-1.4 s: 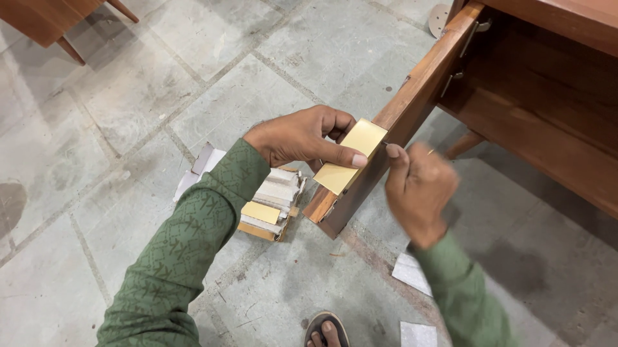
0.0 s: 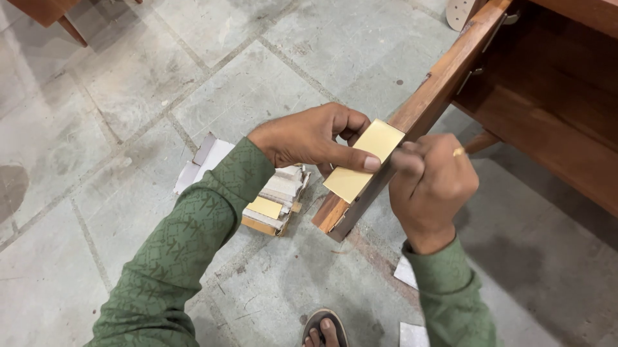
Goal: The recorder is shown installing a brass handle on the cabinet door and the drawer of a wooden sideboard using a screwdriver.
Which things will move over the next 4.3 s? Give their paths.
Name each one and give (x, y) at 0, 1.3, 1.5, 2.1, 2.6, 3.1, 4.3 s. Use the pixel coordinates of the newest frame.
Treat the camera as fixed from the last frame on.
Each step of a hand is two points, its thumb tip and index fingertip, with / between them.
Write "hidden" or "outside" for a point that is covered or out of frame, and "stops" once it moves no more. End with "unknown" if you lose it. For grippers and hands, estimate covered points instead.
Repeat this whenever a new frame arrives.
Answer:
metal hex key: (400, 149) (413, 145) (414, 144) (403, 145) (404, 143) (363, 201) (362, 217)
right hand: (389, 156)/(410, 156) (444, 94)/(443, 95) (404, 147)/(420, 117) (396, 142)/(418, 129) (414, 146)/(414, 140) (370, 203)/(373, 201) (353, 234)/(383, 202)

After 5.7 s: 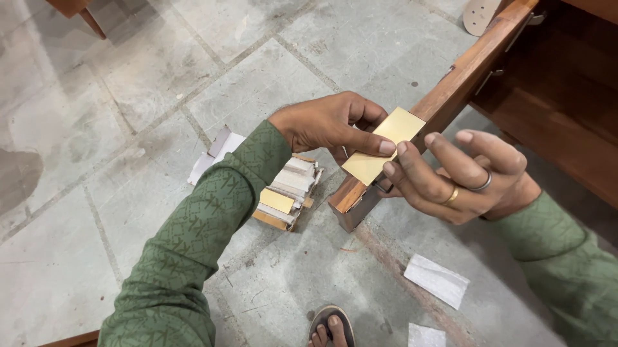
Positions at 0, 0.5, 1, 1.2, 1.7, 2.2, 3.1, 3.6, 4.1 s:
brass edge handle: (383, 147) (378, 145) (380, 145) (382, 145) (382, 147) (380, 148) (411, 164) outside outside
carved wooden cabinet door: (439, 112) (439, 112) (439, 112) (439, 112) (439, 112) (439, 112) (434, 132) (559, 115) (556, 81)
left hand: (389, 151)/(398, 139) (383, 149)/(390, 138) (387, 151)/(392, 139) (388, 150)/(392, 140) (387, 152)/(392, 141) (388, 153)/(392, 141) (421, 163)/(404, 176) outside outside
right hand: (386, 187)/(389, 154) (369, 185)/(382, 197) (379, 191)/(389, 216) (386, 190)/(370, 215) (379, 187)/(377, 201) (377, 189)/(376, 208) outside unknown

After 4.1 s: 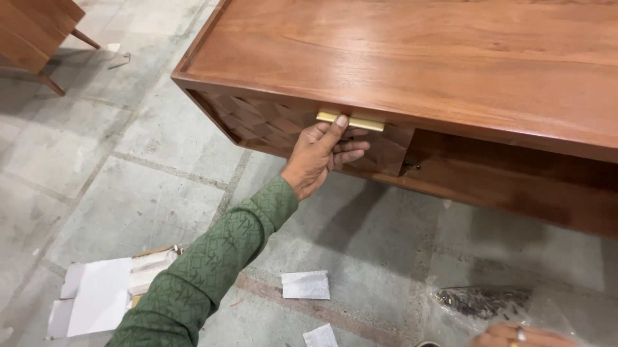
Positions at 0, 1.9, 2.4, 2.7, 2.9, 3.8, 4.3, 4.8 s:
brass edge handle: (351, 120) hidden hidden hidden hidden (349, 105) stops
carved wooden cabinet door: (295, 130) hidden (320, 128) stops
brass edge handle: hidden (149, 297) (142, 308) (121, 271) (174, 246) hidden hidden hidden
clear plastic bag of screws: (492, 313) hidden hidden hidden outside (487, 324) outside outside
left hand: (342, 117)/(358, 128) (158, 303)/(130, 296) (166, 307)/(112, 308) (101, 268)/(138, 251) (143, 234)/(182, 234) outside unknown

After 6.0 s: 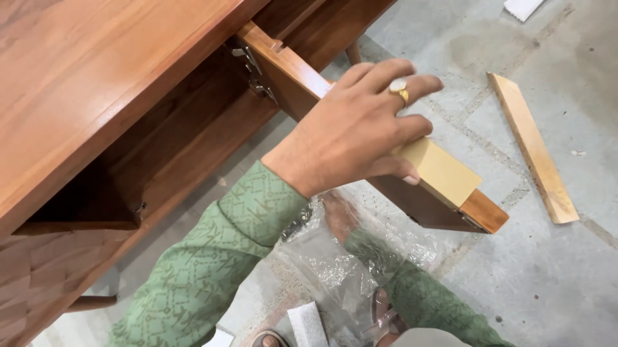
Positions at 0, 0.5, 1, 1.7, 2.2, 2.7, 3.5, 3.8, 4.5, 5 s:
metal hex key: hidden hidden hidden hidden hidden hidden hidden hidden (443, 272) (440, 258)
brass edge handle: (435, 167) (453, 160) (469, 160) (473, 185) (465, 192) (446, 178) stops
clear plastic bag of screws: (338, 246) (317, 271) (327, 263) stops
small dark screw: hidden hidden hidden hidden (487, 305) (456, 228) (444, 214) (462, 212) (456, 213) (456, 213)
left hand: (416, 176)/(424, 124) (427, 178)/(479, 140) (449, 171)/(490, 160) (446, 187)/(489, 178) (441, 201)/(477, 188) (425, 186)/(460, 172) (425, 185)/(456, 172) (423, 185)/(457, 172) (425, 184)/(463, 172) (422, 180)/(460, 168)
right hand: (327, 200)/(323, 194) (362, 230)/(360, 222) (466, 344)/(463, 336) (406, 308)/(411, 304) (487, 314)/(487, 311) (457, 232)/(461, 237) (450, 218)/(461, 227) (459, 216)/(467, 226) (427, 277)/(428, 251) (436, 280)/(438, 286)

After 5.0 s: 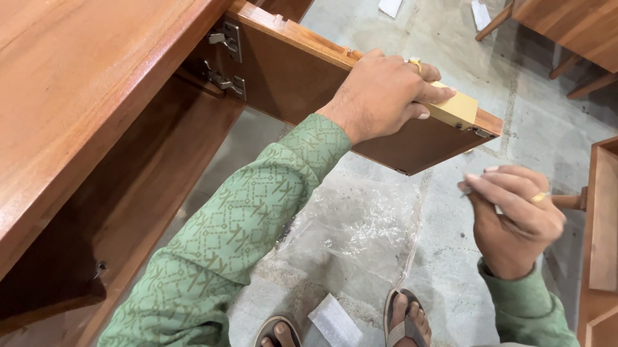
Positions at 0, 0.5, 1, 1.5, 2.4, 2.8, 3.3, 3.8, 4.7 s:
metal hex key: (456, 167) (456, 150) (459, 149) (449, 173) (433, 214) (444, 180) (459, 135) (452, 142) (471, 125)
brass edge handle: (444, 102) (443, 102) (441, 101) (438, 122) (374, 167) (438, 115) (453, 90) (450, 91) (458, 89)
small dark screw: (459, 125) (458, 128) (457, 128) hidden hidden hidden (461, 119) (459, 120) (473, 116)
left hand: (425, 113)/(450, 94) (423, 115)/(450, 95) (423, 117)/(448, 95) (419, 136)/(439, 119) (352, 217)/(380, 165) (416, 177)/(437, 113) (444, 168)/(450, 80) (443, 171)/(447, 80) (436, 175)/(454, 76)
right hand: (464, 180)/(472, 177) (447, 155)/(453, 164) (453, 150)/(462, 160) (436, 174)/(433, 171) (404, 232)/(415, 218) (448, 173)/(447, 157) (452, 143)/(448, 136) (433, 137)/(461, 151) (451, 183)/(450, 147)

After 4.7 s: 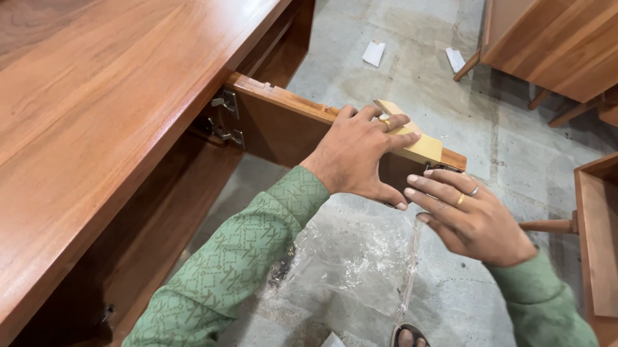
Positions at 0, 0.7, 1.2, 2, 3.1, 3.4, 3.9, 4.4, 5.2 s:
metal hex key: (426, 172) (427, 178) (424, 184) (429, 181) (433, 181) (431, 181) (432, 179) (429, 179) (424, 295)
small dark screw: (428, 164) (427, 168) (427, 169) (432, 168) (435, 165) (435, 165) (433, 164) (429, 165) (446, 166)
left hand: (403, 212)/(411, 134) (397, 169)/(413, 141) (400, 159)/(417, 143) (403, 162)/(420, 146) (408, 157)/(423, 140) (408, 156)/(423, 138) (406, 156)/(422, 138) (403, 156)/(418, 139) (391, 149)/(407, 130)
right hand: (417, 217)/(411, 190) (432, 192)/(448, 180) (411, 195)/(421, 208) (433, 192)/(428, 182) (417, 193)/(439, 215) (416, 195)/(436, 212) (436, 189)/(423, 200) (432, 191)/(438, 212) (416, 293)/(421, 278)

